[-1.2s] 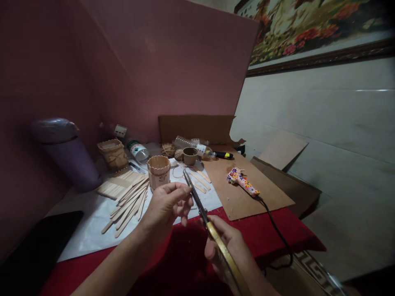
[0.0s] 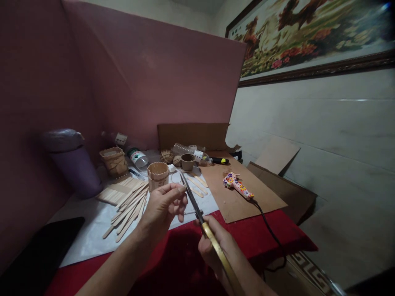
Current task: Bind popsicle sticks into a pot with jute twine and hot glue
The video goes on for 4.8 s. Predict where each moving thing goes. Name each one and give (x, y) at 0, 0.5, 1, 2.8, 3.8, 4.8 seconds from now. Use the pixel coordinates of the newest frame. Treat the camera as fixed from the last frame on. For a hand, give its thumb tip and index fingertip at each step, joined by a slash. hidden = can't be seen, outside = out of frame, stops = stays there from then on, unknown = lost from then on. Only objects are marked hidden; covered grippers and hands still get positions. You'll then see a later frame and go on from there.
gold-handled scissors: (203, 223) (200, 223) (209, 207) (201, 198) stops
twine-bound popsicle stick pot: (159, 176) (159, 176) (159, 176) (160, 178) (179, 187) (180, 190)
small cut piece of popsicle stick: (185, 188) (184, 190) (184, 190) (185, 177) (188, 178) (185, 186)
left hand: (190, 186)/(184, 193) (189, 188)/(183, 194) (190, 186)/(184, 193) (170, 189)/(141, 162) (186, 191)/(179, 176) (188, 188)/(181, 176)
right hand: (195, 235)/(190, 231) (184, 242)/(192, 234) (196, 214)/(198, 217) (186, 177)/(188, 182) (188, 179)/(189, 179) (186, 186)/(190, 180)

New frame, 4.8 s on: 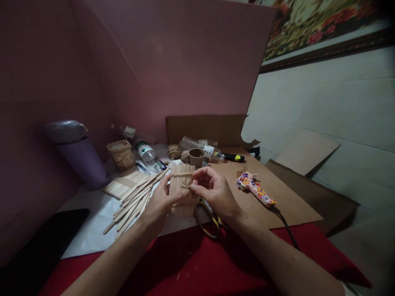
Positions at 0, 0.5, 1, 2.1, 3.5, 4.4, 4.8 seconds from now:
right hand: (189, 186)/(194, 179) (191, 186)/(197, 176) (193, 189)/(196, 173) (191, 185)/(193, 189) (189, 183)/(195, 187) stops

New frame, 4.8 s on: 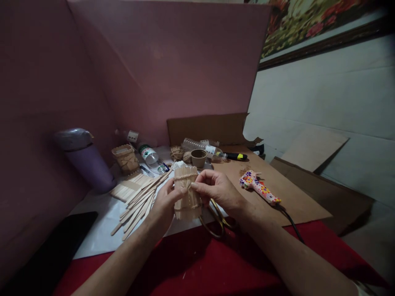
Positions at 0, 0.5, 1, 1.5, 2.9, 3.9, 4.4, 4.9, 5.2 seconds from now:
left hand: (189, 187)/(191, 177) (187, 188)/(191, 175) (187, 189)/(190, 175) (188, 184)/(190, 177) (190, 187)/(190, 179) (190, 191)/(191, 179) (193, 195)/(186, 169) (188, 186)/(186, 172) (186, 184)/(186, 171)

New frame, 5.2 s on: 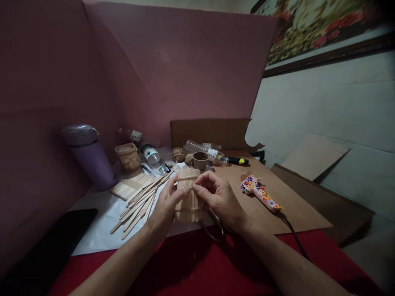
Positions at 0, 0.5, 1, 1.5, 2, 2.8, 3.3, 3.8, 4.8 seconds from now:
gold-handled scissors: (212, 216) (212, 216) (212, 216) (212, 216) (205, 201) (223, 214) (216, 221) stops
twine-bound popsicle stick pot: (189, 196) (189, 195) (187, 190) (171, 179) (171, 180) (171, 180) (168, 181) (169, 181) (172, 182)
left hand: (189, 186)/(189, 173) (188, 187)/(189, 174) (187, 184)/(185, 167) (170, 172)/(169, 165) (169, 171)/(167, 163) (165, 172)/(165, 161) (165, 172)/(162, 162) (165, 172)/(164, 162) (170, 174)/(166, 164)
right hand: (192, 185)/(197, 187) (194, 186)/(196, 189) (196, 179)/(200, 186) (198, 186)/(199, 190) (206, 214)/(205, 211) (214, 243)/(212, 213) (225, 251)/(213, 215) (229, 238)/(216, 207) (228, 232)/(219, 209)

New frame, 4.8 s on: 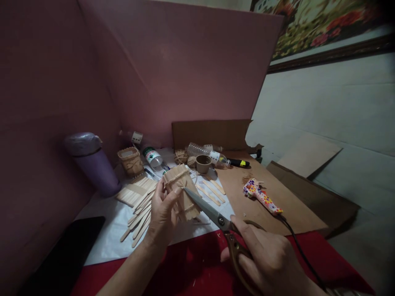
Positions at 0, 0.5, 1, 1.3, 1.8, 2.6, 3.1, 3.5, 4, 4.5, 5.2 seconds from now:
gold-handled scissors: (226, 226) (223, 229) (225, 228) (226, 229) (226, 231) (227, 233) (226, 229) (224, 232) (225, 233) (233, 220) (209, 204)
twine-bound popsicle stick pot: (182, 192) (182, 192) (182, 193) (183, 192) (183, 193) (186, 194) (185, 194) (187, 197) (188, 197) (174, 187) (171, 184)
left hand: (181, 186)/(174, 172) (180, 185)/(173, 173) (181, 186)/(174, 172) (181, 186)/(174, 171) (183, 187)/(175, 173) (184, 188)/(176, 174) (182, 186)/(175, 172) (185, 188)/(181, 175) (189, 189)/(185, 176) (172, 180)/(169, 172) (169, 177)/(167, 169)
right hand: (238, 241)/(229, 219) (233, 252)/(224, 231) (235, 248)/(228, 221) (233, 250)/(230, 220) (239, 253)/(230, 225) (234, 249)/(227, 231) (227, 258)/(226, 237) (225, 258)/(225, 242) (228, 258)/(225, 241) (237, 234)/(234, 221) (215, 211)/(213, 204)

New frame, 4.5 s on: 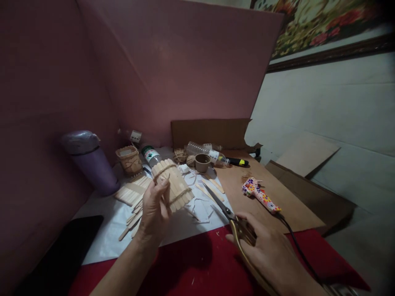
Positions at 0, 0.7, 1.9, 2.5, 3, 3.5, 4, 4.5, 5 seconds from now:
gold-handled scissors: (232, 218) (208, 202) (212, 202) stops
twine-bound popsicle stick pot: (173, 185) (170, 183) (167, 183) (186, 191) (191, 196) stops
left hand: (171, 179)/(168, 170) (168, 176)/(166, 167) (166, 176)/(167, 170) (184, 182)/(182, 173) (192, 186)/(189, 177) (194, 188)/(190, 177) (195, 188)/(192, 177) stops
right hand: (236, 232)/(233, 219) (214, 210)/(212, 202) (197, 192)/(191, 192) (205, 186)/(203, 188) (202, 190)/(204, 193) (204, 190)/(204, 194) (208, 195)/(208, 195) (212, 188)/(205, 188) (206, 186)/(203, 186)

